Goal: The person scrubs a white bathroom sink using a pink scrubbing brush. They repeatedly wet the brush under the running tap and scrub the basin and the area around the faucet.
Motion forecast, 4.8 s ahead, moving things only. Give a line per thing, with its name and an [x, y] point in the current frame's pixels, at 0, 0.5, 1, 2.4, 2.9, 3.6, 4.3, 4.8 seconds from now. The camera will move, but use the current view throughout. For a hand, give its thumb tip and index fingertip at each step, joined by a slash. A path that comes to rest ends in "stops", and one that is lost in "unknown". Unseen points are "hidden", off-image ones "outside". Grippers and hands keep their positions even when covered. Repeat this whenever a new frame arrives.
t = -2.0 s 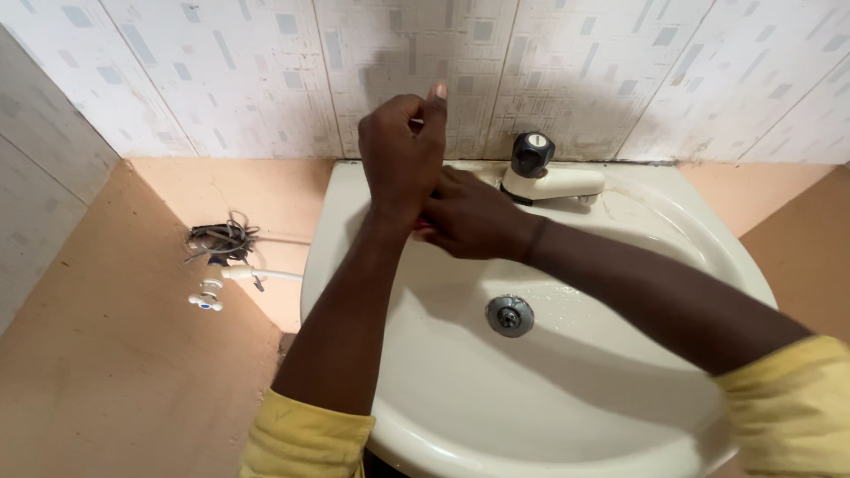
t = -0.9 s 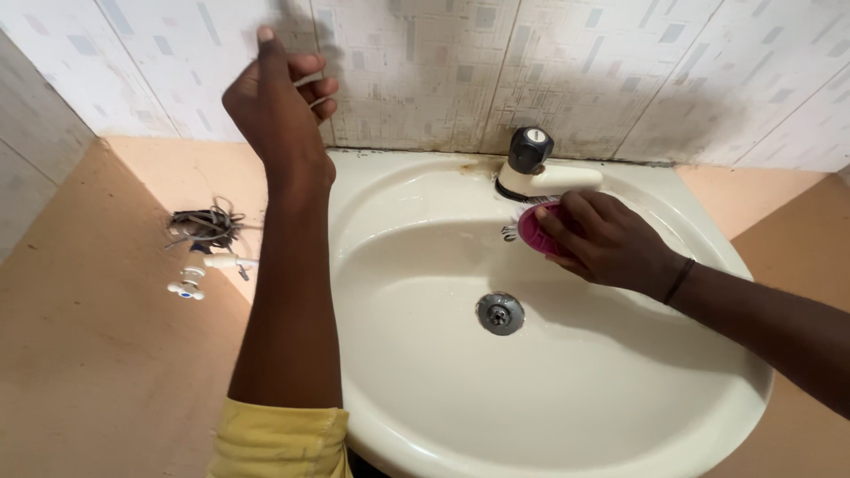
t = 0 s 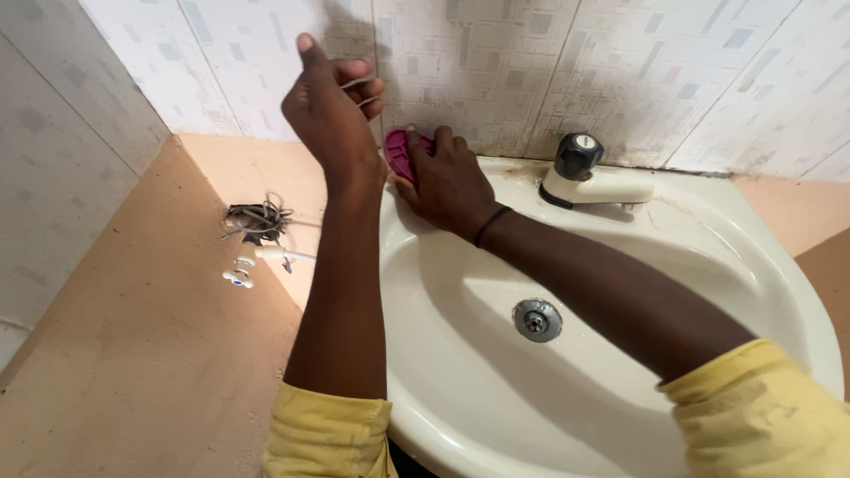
pink scrubbing brush: [409, 155] [470, 196] [411, 173] [415, 299] [424, 328] [403, 251] [438, 209] [531, 227]
left hand: [300, 45]/[358, 73] [318, 41]/[374, 77] [341, 39]/[395, 83] [350, 40]/[395, 92] [358, 49]/[402, 99] [328, 48]/[381, 85] [405, 44]/[436, 100] [442, 50]/[458, 108]
right hand: [396, 183]/[409, 132] [462, 227]/[465, 174] [387, 208]/[394, 179] [407, 331]/[415, 262] [423, 359]/[422, 308] [399, 271]/[399, 216] [429, 229]/[430, 205] [524, 257]/[520, 208]

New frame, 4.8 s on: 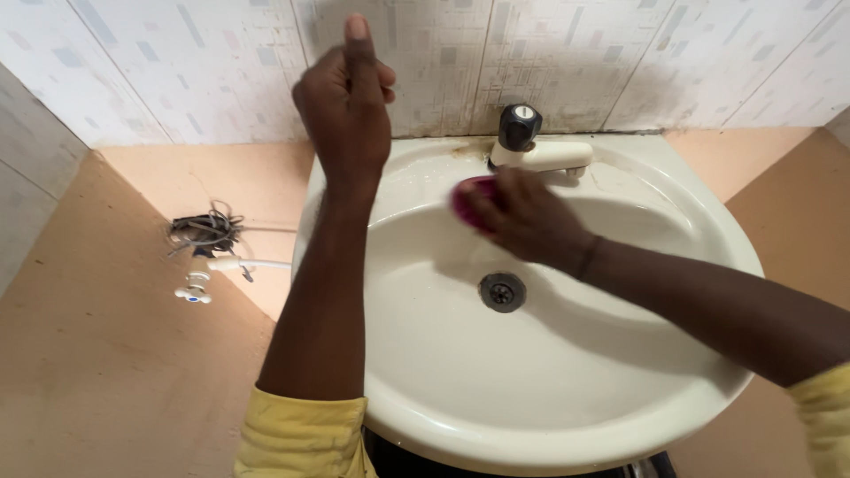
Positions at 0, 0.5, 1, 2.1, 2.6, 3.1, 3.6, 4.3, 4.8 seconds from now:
pink scrubbing brush: [481, 202] [412, 216] [521, 220] [527, 211] [519, 210] [427, 214] [581, 217] [480, 213] [483, 214]
left hand: [358, 29]/[388, 89] [379, 27]/[403, 90] [379, 35]/[400, 95] [440, 47]/[430, 103] [458, 60]/[439, 112] [401, 74]/[393, 89] [386, 87]/[380, 92] [411, 93]/[403, 97] [408, 94]/[401, 99]
right hand: [478, 232]/[468, 184] [410, 245]/[403, 208] [537, 230]/[500, 222] [549, 225]/[510, 210] [532, 226]/[497, 209] [444, 218]/[408, 221] [596, 233]/[560, 210] [497, 232]/[459, 208] [492, 229]/[461, 228]

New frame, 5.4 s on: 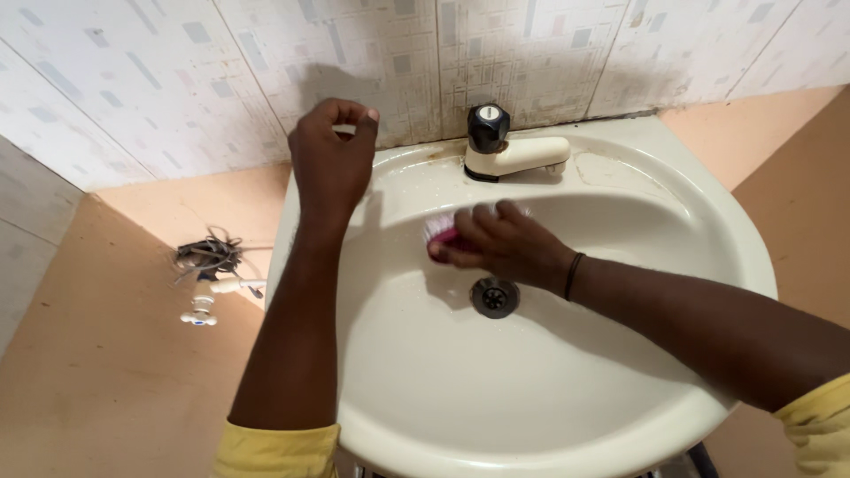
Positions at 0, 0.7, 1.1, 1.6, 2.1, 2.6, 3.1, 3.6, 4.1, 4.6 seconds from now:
pink scrubbing brush: [457, 239] [472, 218] [469, 253] [467, 223] [454, 237] [458, 208] [459, 206] [460, 201] [443, 240] [436, 237]
left hand: [374, 108]/[368, 116] [377, 109]/[371, 119] [379, 107]/[373, 121] [373, 106]/[367, 118] [352, 93]/[347, 105] [351, 95]/[346, 105] [351, 93]/[346, 106] [358, 94]/[353, 104] stops
right hand: [474, 246]/[437, 250] [478, 238]/[449, 216] [478, 249]/[444, 262] [478, 234]/[449, 233] [468, 235]/[432, 241] [468, 238]/[436, 195] [462, 244]/[432, 188] [483, 236]/[442, 191] [468, 255]/[419, 252] [467, 259]/[424, 251]

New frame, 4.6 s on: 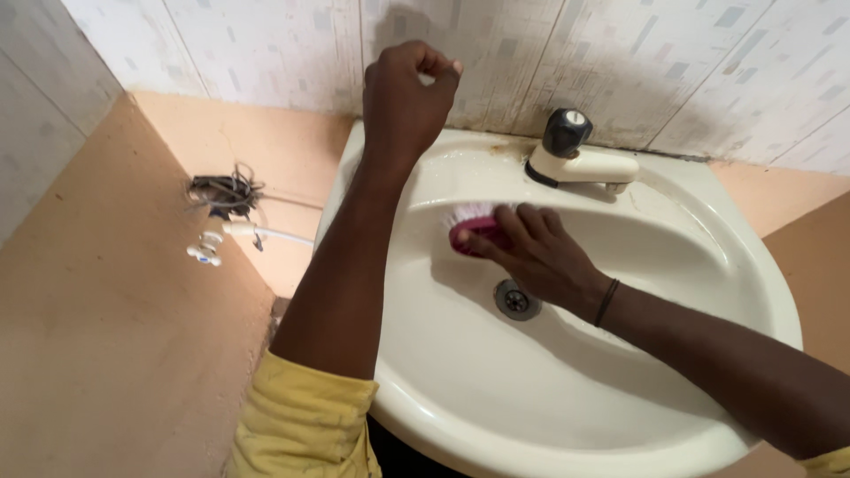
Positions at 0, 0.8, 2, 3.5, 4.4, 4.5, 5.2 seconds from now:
pink scrubbing brush: [481, 231] [450, 243] [452, 227] [430, 307] [608, 340] [542, 361] [606, 251]
left hand: [454, 65]/[441, 77] [455, 67]/[444, 79] [453, 77]/[441, 87] [456, 79]/[444, 90] [459, 84]/[445, 95] [460, 84]/[446, 95] [473, 89]/[458, 102]
right hand: [505, 260]/[467, 242] [478, 253]/[436, 246] [475, 245]/[433, 235] [441, 346]/[414, 285] [627, 380]/[584, 337] [551, 404]/[517, 344] [642, 261]/[577, 252]

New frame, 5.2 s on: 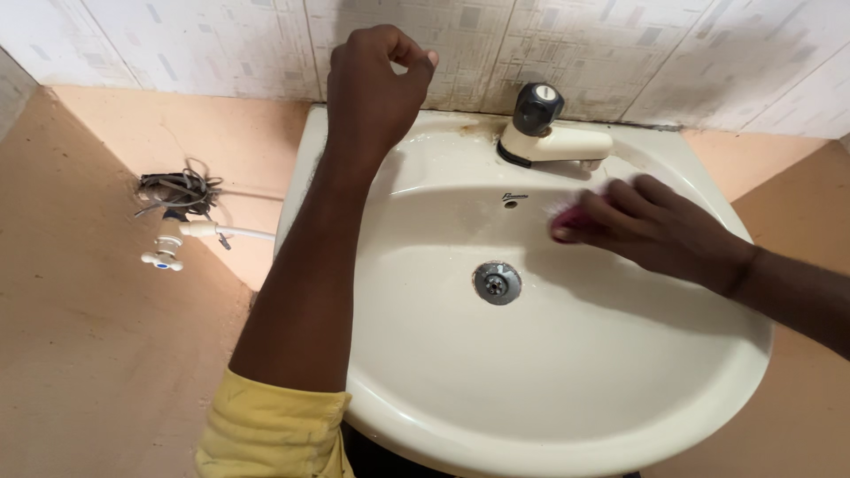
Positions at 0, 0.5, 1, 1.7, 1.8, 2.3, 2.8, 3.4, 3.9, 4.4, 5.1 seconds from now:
pink scrubbing brush: [579, 220] [484, 210] [580, 211] [543, 200] [570, 201] [666, 152] [609, 167] [571, 152] [597, 118] [595, 141] [588, 141]
left hand: [433, 53]/[417, 68] [433, 55]/[415, 69] [453, 73]/[436, 82] [459, 97]/[444, 99] [463, 100]/[446, 102] [484, 102]/[469, 92] [592, 115]/[577, 74] [563, 172]/[560, 78] [559, 154]/[547, 108] [545, 144]/[534, 128] [539, 151]/[526, 131]
right hand: [614, 229]/[550, 223] [504, 224]/[456, 226] [607, 234]/[558, 217] [567, 233]/[517, 193] [596, 241]/[540, 191] [647, 170]/[649, 132] [598, 192]/[587, 146] [570, 173]/[566, 124] [583, 152]/[588, 106] [587, 170]/[588, 116] [576, 172]/[581, 119]

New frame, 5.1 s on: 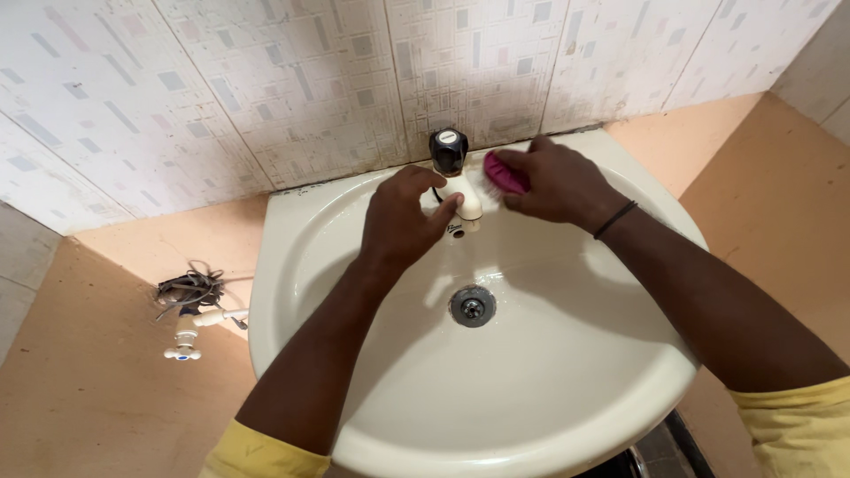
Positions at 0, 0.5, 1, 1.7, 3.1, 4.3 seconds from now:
pink scrubbing brush: [509, 173] [503, 180] [491, 186] [484, 200] [436, 223] [501, 184]
cream swivel faucet with black knob: [458, 191] [461, 189] [423, 181] stops
left hand: [456, 198]/[441, 184] [488, 212]/[449, 153] [398, 193]/[376, 161] [394, 186]/[378, 166] [399, 180]/[398, 162] [384, 173]/[392, 150]
right hand: [505, 202]/[498, 156] [504, 208]/[494, 158] [489, 208]/[484, 167] [495, 224]/[473, 184] [462, 252]/[422, 225] [508, 225]/[491, 172]

